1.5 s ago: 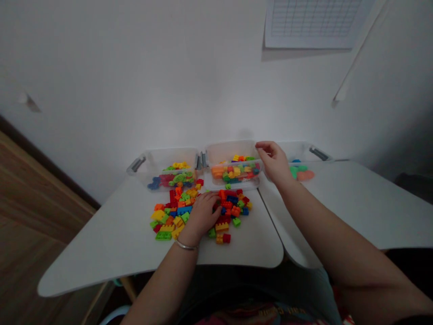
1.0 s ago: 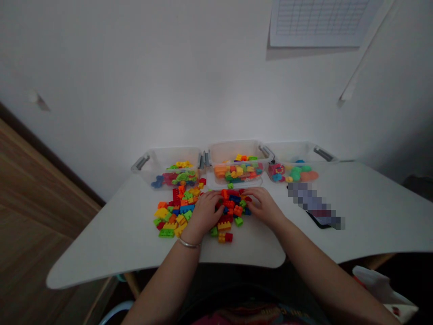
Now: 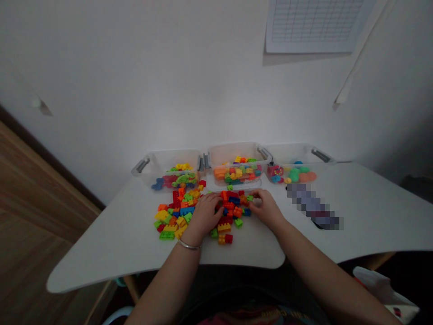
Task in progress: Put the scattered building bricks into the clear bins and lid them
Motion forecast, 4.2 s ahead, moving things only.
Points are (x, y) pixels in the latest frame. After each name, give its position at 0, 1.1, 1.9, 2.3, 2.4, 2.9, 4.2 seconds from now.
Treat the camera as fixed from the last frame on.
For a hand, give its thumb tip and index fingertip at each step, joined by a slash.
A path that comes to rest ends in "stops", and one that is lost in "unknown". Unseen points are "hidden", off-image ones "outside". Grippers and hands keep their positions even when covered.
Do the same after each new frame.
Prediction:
small green brick: (250, 198) (242, 155) hidden hidden hidden hidden hidden
small red brick: (249, 199) (249, 199) (249, 199) (249, 199) (249, 199) (250, 199) (255, 151)
right hand: (251, 202)/(250, 197) (242, 155)/(245, 155) (254, 181)/(249, 176) (257, 202)/(246, 197) (258, 202)/(246, 197) (256, 203)/(248, 195) (254, 153)/(257, 150)

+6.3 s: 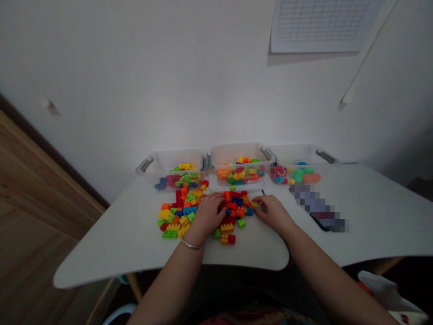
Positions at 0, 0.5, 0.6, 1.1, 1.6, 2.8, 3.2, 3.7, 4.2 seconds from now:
small yellow brick: (255, 205) (259, 198) (261, 193) (253, 155) (240, 160) hidden hidden hidden hidden
small orange brick: (247, 202) (247, 202) (247, 202) (247, 202) (247, 202) hidden (255, 197) (254, 188) (251, 151)
right hand: (255, 207)/(252, 202) (258, 201)/(258, 197) (260, 196)/(261, 191) (253, 157)/(253, 154) (241, 162)/(239, 164) (248, 202)/(244, 199) (255, 200)/(252, 194) (255, 191)/(251, 185) (246, 154)/(248, 152)

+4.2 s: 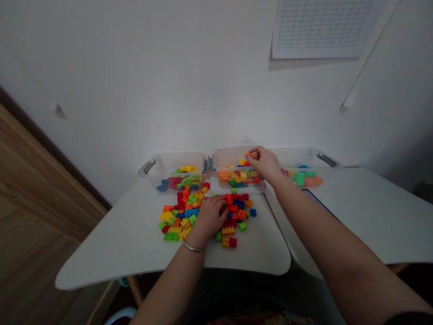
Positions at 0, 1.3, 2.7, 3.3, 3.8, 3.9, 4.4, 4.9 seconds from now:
long blue brick: (239, 204) (239, 204) (245, 170) (234, 159) (223, 166) stops
right hand: (247, 157)/(249, 154) (242, 201)/(238, 197) (250, 176)/(248, 169) (240, 163)/(242, 158) (250, 165)/(249, 159) (252, 168)/(251, 164) (244, 199)/(241, 195) (246, 199)/(244, 199)

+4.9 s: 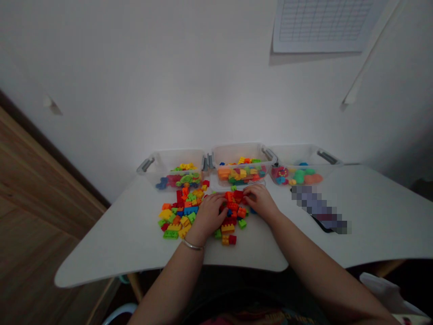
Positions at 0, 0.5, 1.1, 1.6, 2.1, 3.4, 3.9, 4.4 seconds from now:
long red brick: (239, 194) (243, 193) (255, 168) (249, 161) hidden hidden hidden hidden
pile of colorful bricks: (205, 215) (205, 215) (205, 215) (205, 215) (205, 215) (209, 212) (211, 211) (215, 209)
left hand: (226, 208)/(229, 203) (226, 209)/(229, 203) (226, 209)/(228, 202) (226, 208)/(228, 203) (222, 203)/(227, 196) (198, 201)/(190, 198) (195, 200)/(185, 193) (191, 210)/(192, 203)
right hand: (246, 197)/(244, 196) (248, 194)/(247, 195) (261, 174)/(262, 168) (250, 159)/(249, 160) (237, 206)/(233, 201) (228, 233)/(222, 224) (235, 229)/(231, 217) (222, 244)/(213, 235)

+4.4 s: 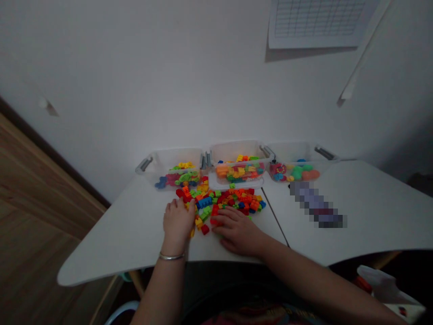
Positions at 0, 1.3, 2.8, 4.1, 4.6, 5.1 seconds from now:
small orange brick: hidden hidden hidden (184, 187) (167, 161) hidden
left hand: (190, 208)/(191, 201) (209, 204)/(197, 192) (232, 216)/(235, 208) (196, 181)/(191, 176) (172, 162)/(170, 159) (176, 165)/(172, 159)
right hand: (221, 241)/(212, 232) (230, 224)/(228, 224) (239, 217)/(233, 207) (238, 213)/(234, 209) stops

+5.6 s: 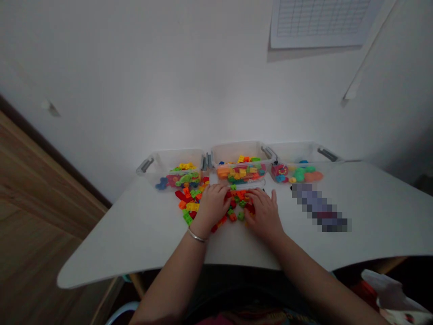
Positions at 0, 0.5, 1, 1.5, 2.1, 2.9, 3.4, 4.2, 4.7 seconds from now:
orange square brick: (269, 207) (269, 206) (266, 203) (278, 183) (247, 152) hidden hidden hidden hidden
small lime green brick: (233, 188) (233, 188) (233, 188) (233, 188) (233, 188) (233, 188) (234, 187) (237, 183) (246, 147)
right hand: (248, 207)/(244, 196) (263, 207)/(261, 198) (263, 205)/(258, 196) (275, 184)/(282, 177) (247, 157)/(247, 154) (246, 190)/(239, 185) (240, 190)/(235, 186) (239, 187)/(238, 183) (243, 150)/(246, 147)

